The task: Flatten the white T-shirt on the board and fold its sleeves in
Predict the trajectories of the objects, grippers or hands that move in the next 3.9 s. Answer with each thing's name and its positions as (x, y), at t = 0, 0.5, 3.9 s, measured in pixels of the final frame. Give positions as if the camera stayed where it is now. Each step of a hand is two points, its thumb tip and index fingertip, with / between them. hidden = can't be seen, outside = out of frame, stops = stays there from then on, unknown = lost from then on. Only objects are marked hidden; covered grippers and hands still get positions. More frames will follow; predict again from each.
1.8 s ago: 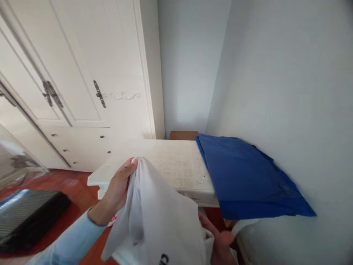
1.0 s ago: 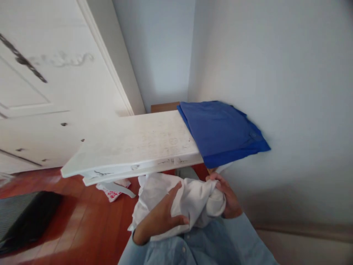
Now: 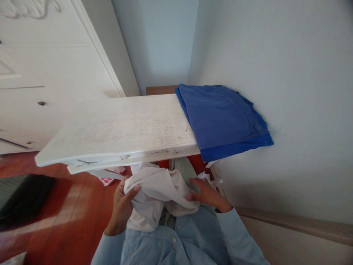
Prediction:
white T-shirt with CHINA print: (160, 191) (153, 193) (144, 138)
left hand: (141, 184)/(135, 183) (125, 191)/(117, 181) (100, 121)/(99, 117)
right hand: (187, 199)/(187, 181) (190, 183)/(192, 185) (190, 112)/(190, 109)

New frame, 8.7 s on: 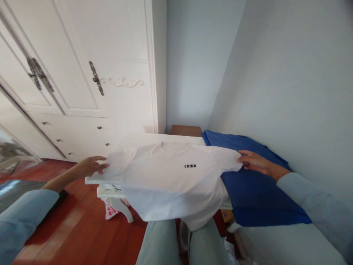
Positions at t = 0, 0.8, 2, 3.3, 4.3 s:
white T-shirt with CHINA print: (175, 180) (174, 179) (169, 175) (164, 171) (166, 170)
left hand: (109, 164)/(106, 159) (158, 154)/(156, 147) (158, 145)/(157, 139) (141, 155)/(142, 149) (143, 156)/(142, 148)
right hand: (236, 160)/(235, 152) (233, 167)/(233, 146) (224, 144)/(222, 141) (180, 162)/(179, 154) (207, 200)/(202, 183)

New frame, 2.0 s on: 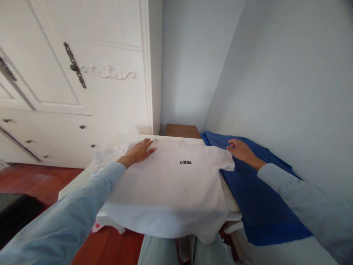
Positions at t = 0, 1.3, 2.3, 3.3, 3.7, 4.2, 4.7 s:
white T-shirt with CHINA print: (168, 184) (162, 179) (165, 179) (166, 182) (165, 191) (169, 198) (167, 193)
left hand: (155, 149)/(153, 141) (135, 161)/(135, 153) (137, 163)/(135, 153) (133, 160)/(133, 159) (132, 160)/(133, 159) (132, 160)/(133, 159) (128, 155)/(128, 160)
right hand: (228, 148)/(226, 144) (181, 169)/(178, 159) (214, 214)/(208, 194) (208, 228)/(206, 227) (221, 251)/(214, 236) (231, 261)/(223, 250) (225, 252)/(221, 246)

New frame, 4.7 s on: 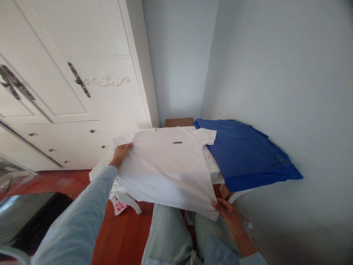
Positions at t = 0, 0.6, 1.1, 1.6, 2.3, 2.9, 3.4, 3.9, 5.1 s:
white T-shirt with CHINA print: (167, 168) (165, 162) (165, 162) (165, 162) (164, 160) (164, 160) (165, 160) stops
left hand: (133, 144)/(133, 149) (126, 142)/(128, 147) (126, 142)/(128, 147) (126, 142)/(128, 147) (127, 142)/(129, 147) (129, 146)/(130, 150) (161, 144)/(160, 138) (175, 145)/(171, 139) (180, 140)/(180, 135)
right hand: (212, 201)/(212, 200) (206, 180)/(205, 178) (210, 179)/(211, 178) (210, 173)/(206, 173) (205, 169)/(206, 164) (197, 150)/(199, 148) (209, 133)/(214, 132) (212, 125)/(210, 126) (195, 149)/(193, 147)

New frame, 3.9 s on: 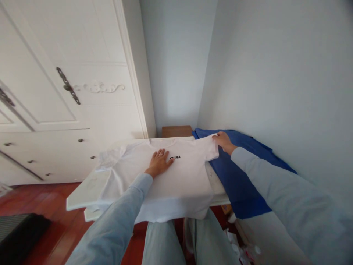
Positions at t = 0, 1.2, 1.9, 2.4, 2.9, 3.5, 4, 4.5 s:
left hand: (173, 159)/(168, 152) (179, 153)/(179, 148) (187, 160)/(184, 153) (137, 150)/(135, 147) (104, 158)/(103, 160) (125, 164)/(124, 156) (117, 173)/(122, 170) (116, 175)/(120, 174)
right hand: (213, 137)/(211, 138) (196, 164)/(193, 163) (186, 147)/(187, 145) (167, 153)/(164, 148) (121, 165)/(121, 165) (137, 169)/(133, 173) (133, 146)/(133, 146) (128, 142)/(130, 141)

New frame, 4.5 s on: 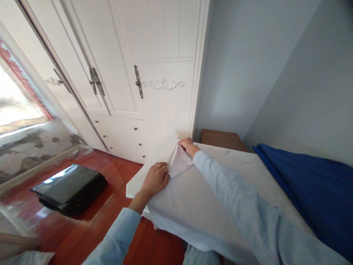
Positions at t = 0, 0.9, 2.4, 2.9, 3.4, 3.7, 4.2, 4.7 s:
white T-shirt with CHINA print: (212, 195) (214, 199) (209, 201) (206, 199) (208, 196) (210, 194) (214, 197) (222, 206)
left hand: (166, 175)/(169, 175) (168, 171)/(170, 169) (170, 171)/(171, 164) (170, 171)/(170, 164) (169, 169)/(170, 165) (189, 169)/(187, 160) (190, 167)/(186, 157) (160, 233)/(156, 225)
right hand: (175, 141)/(177, 140) (177, 166)/(174, 160) unknown

